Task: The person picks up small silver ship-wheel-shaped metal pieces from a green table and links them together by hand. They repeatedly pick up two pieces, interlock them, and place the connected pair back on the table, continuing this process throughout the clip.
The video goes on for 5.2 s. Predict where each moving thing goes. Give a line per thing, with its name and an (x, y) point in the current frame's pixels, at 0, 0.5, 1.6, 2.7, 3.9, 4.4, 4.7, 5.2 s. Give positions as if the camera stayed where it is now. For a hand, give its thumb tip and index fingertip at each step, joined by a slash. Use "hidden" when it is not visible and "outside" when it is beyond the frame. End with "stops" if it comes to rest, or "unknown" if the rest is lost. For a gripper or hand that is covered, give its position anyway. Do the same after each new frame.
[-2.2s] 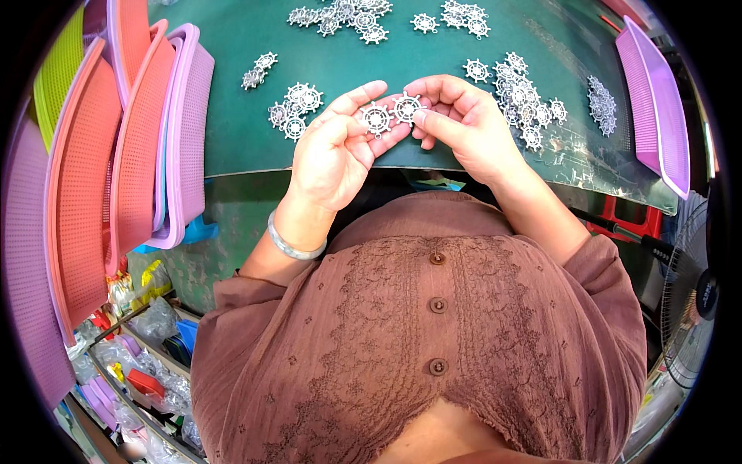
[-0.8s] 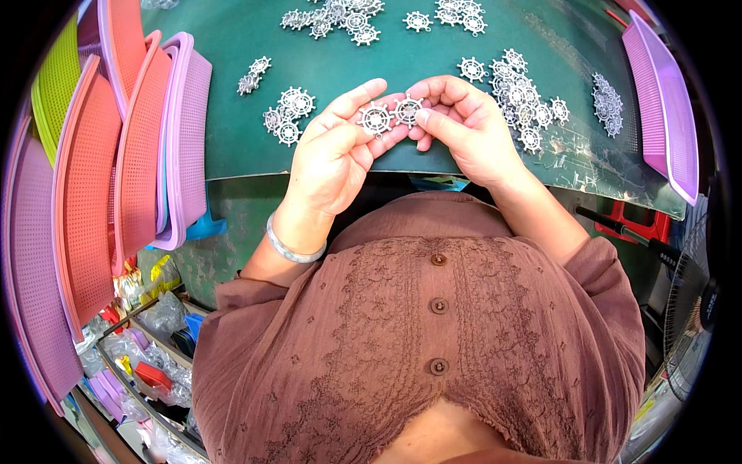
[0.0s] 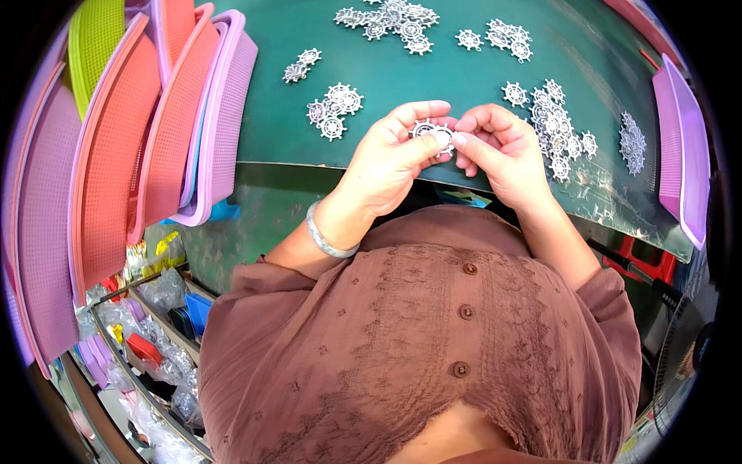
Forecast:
silver ship-wheel charm: (425, 135) (382, 126) (282, 88) (263, 89) (298, 69) stops
silver ship-wheel charm: (439, 139) (392, 134) (285, 92) (266, 92) (300, 70) stops
left hand: (443, 132)/(446, 109) (395, 121)/(403, 96) (290, 80)/(293, 52) (272, 86)/(267, 62) (296, 71)/(294, 53) (418, 41)/(421, 18) (466, 45)/(464, 26) (472, 36)/(466, 31)
right hand: (460, 137)/(457, 130) (442, 181)/(433, 156) (332, 374)/(304, 369) (373, 222)/(369, 209) (420, 190)/(419, 177) (518, 95)/(518, 83) (514, 40)/(515, 20) (502, 44)/(500, 23)

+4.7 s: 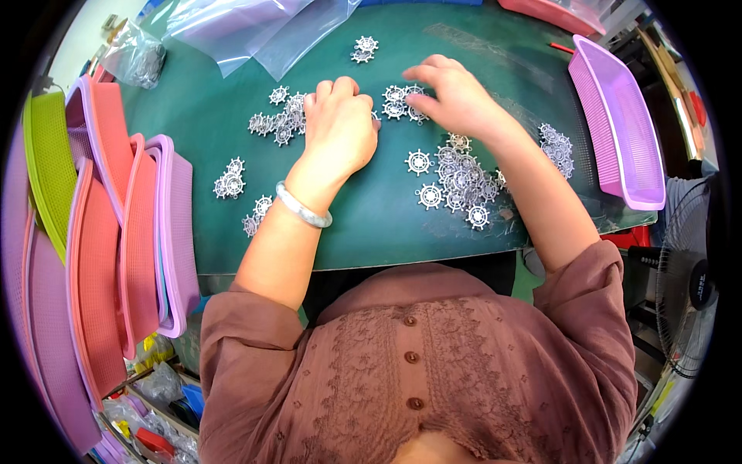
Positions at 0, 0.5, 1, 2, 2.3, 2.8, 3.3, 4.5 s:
silver ship-wheel charm: (373, 118) (363, 111) (384, 112) (382, 115) (381, 116) (380, 114) (381, 99) (375, 99)
silver ship-wheel charm: (395, 108) (398, 107) (389, 88) (386, 90) (384, 94) (378, 95) (392, 90) (397, 90)
left hand: (369, 122)/(364, 103) (372, 113)/(364, 109) (371, 91)/(392, 87) (372, 94)/(393, 88) (370, 96)/(391, 90) (366, 95)/(383, 86) (376, 96)/(384, 72) (387, 106)/(385, 71)
right hand: (414, 100)/(412, 77) (404, 106)/(399, 85) (405, 101)/(397, 51) (403, 105)/(396, 57) (411, 93)/(401, 56) (401, 109)/(393, 87) (405, 98)/(405, 90) (406, 94)/(404, 88)

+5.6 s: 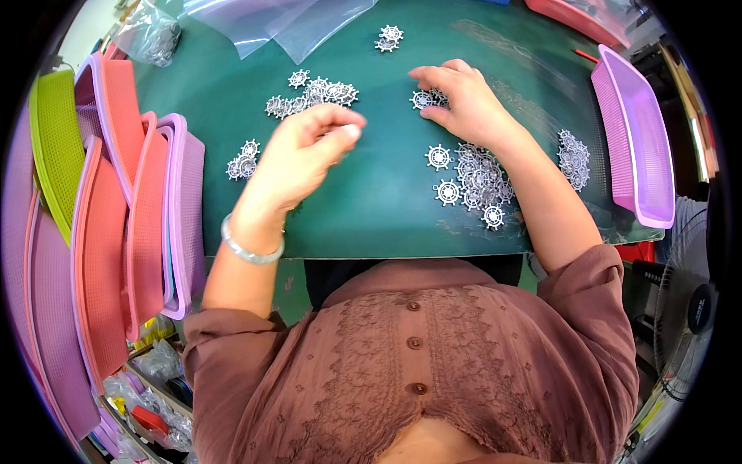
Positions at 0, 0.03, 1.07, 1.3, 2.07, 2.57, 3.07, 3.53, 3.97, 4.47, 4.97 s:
silver ship-wheel charm: hidden hidden (378, 109) (375, 109) (377, 112) (374, 110) (378, 111) (388, 127) stops
silver ship-wheel charm: (423, 100) (423, 99) (417, 85) (421, 83) (425, 86) (419, 85) (415, 89) (402, 80) (402, 80) (404, 78) (410, 82)
left hand: (357, 132)/(364, 125) (373, 126)/(377, 117) (408, 101)/(405, 90) (407, 98)/(404, 91) (412, 99)/(408, 90) (407, 98)/(403, 89) (409, 101)/(410, 93) (402, 95)/(410, 96) (396, 95)/(410, 99) (386, 87)/(410, 97) (393, 91)/(418, 103)
right hand: (432, 109)/(417, 73) (431, 107)/(415, 71) (433, 88)/(427, 51) (432, 89)/(426, 52) unknown

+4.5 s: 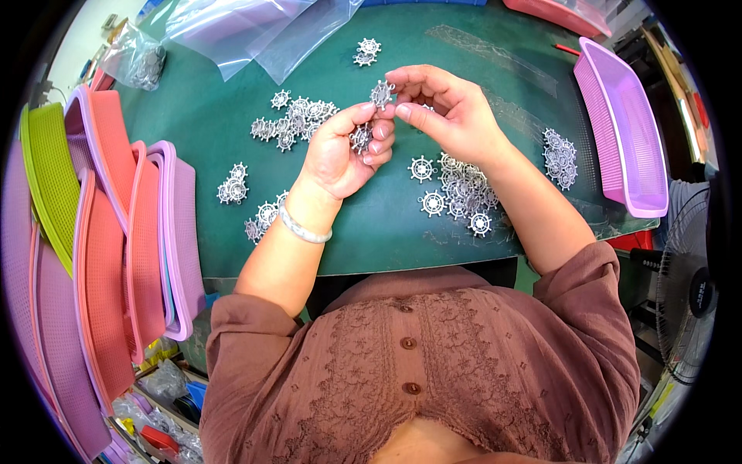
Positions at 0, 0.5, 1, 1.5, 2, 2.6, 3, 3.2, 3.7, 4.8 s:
silver ship-wheel charm: (381, 94) (388, 97) (388, 99) (420, 87) (375, 115) (381, 106) (387, 105) (392, 109) (397, 109) (387, 107)
left hand: (365, 104)/(388, 112) (372, 108)/(397, 117) (374, 106)/(400, 117) (345, 88)/(392, 96) (335, 89)/(380, 75) (379, 111)/(375, 98) (381, 113)/(378, 99) (385, 115)/(383, 103) (390, 120)/(385, 95) (369, 107)/(386, 100)
right hand: (401, 109)/(391, 80) (405, 97)/(395, 85) (406, 94)/(399, 91) (430, 82)/(419, 67) (393, 129)/(396, 118) (400, 109)/(398, 99) (403, 110)/(395, 101) (403, 110)/(396, 100) (397, 117)/(390, 108) (406, 90)/(404, 114)

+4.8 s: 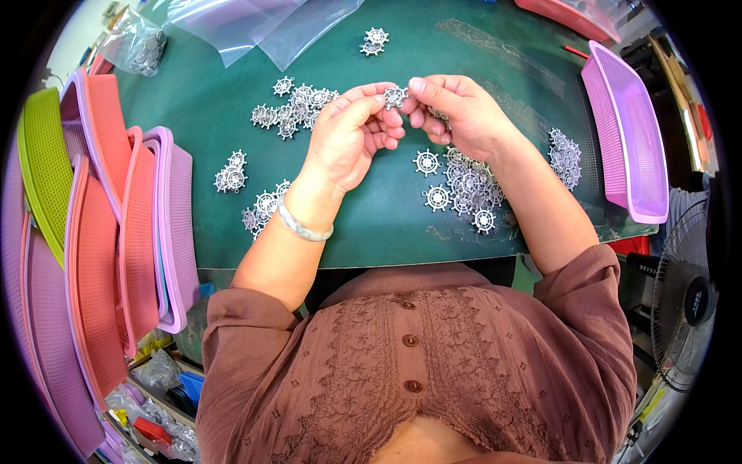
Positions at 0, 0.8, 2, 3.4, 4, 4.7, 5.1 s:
silver ship-wheel charm: hidden (384, 127) (380, 133) (389, 142) (388, 139) stops
silver ship-wheel charm: hidden (427, 91) (395, 90) (418, 96) (413, 97) (397, 98) (395, 98)
left hand: (377, 96)/(393, 90) (389, 100)/(402, 100) (387, 98)/(399, 105) (405, 109)/(405, 100) (402, 107)/(408, 104) (374, 88)/(408, 111) (372, 91)/(408, 111)
right hand: (415, 81)/(412, 105) (436, 88)/(429, 68) (414, 106)/(403, 64) (424, 101)/(423, 81) (421, 100)/(413, 60) (416, 107)/(405, 59) (416, 102)/(404, 66)

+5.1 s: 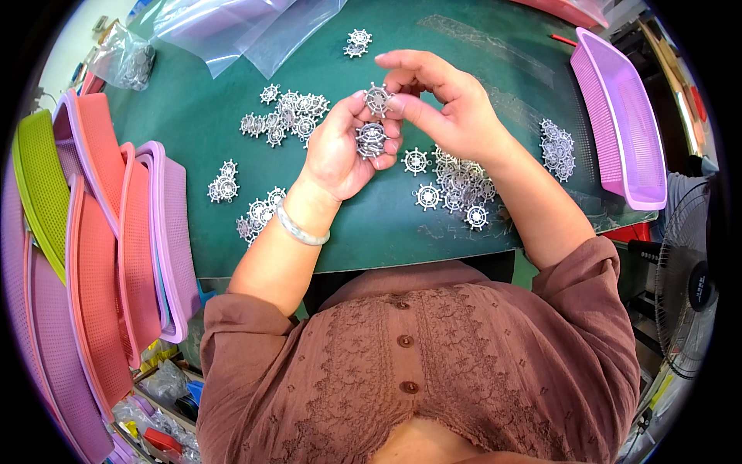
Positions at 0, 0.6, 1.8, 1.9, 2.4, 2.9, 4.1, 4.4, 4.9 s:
silver ship-wheel charm: (370, 140) (367, 138) (365, 139) (365, 139) (359, 133) (370, 148) (353, 124) (350, 125) (351, 130)
silver ship-wheel charm: (378, 100) (371, 105) (374, 111) (375, 111) (360, 125) hidden hidden hidden hidden
silver ship-wheel charm: (415, 161) (415, 161) (415, 161) (415, 161) (413, 159) (399, 100) (396, 98) (396, 98) (404, 100)
left hand: (355, 93)/(392, 112) (353, 91)/(390, 105) (360, 94)/(384, 108) (359, 94)/(385, 106) (352, 93)/(368, 97) (385, 107)/(387, 104) (392, 114)/(385, 103) stops
right hand: (398, 103)/(384, 67) (398, 100)/(387, 95) (398, 105)/(388, 100) (398, 104)/(388, 97) (427, 162)/(413, 141) (405, 108)/(408, 96) (406, 97)/(399, 88) (403, 102)/(397, 92) (400, 114)/(394, 105)

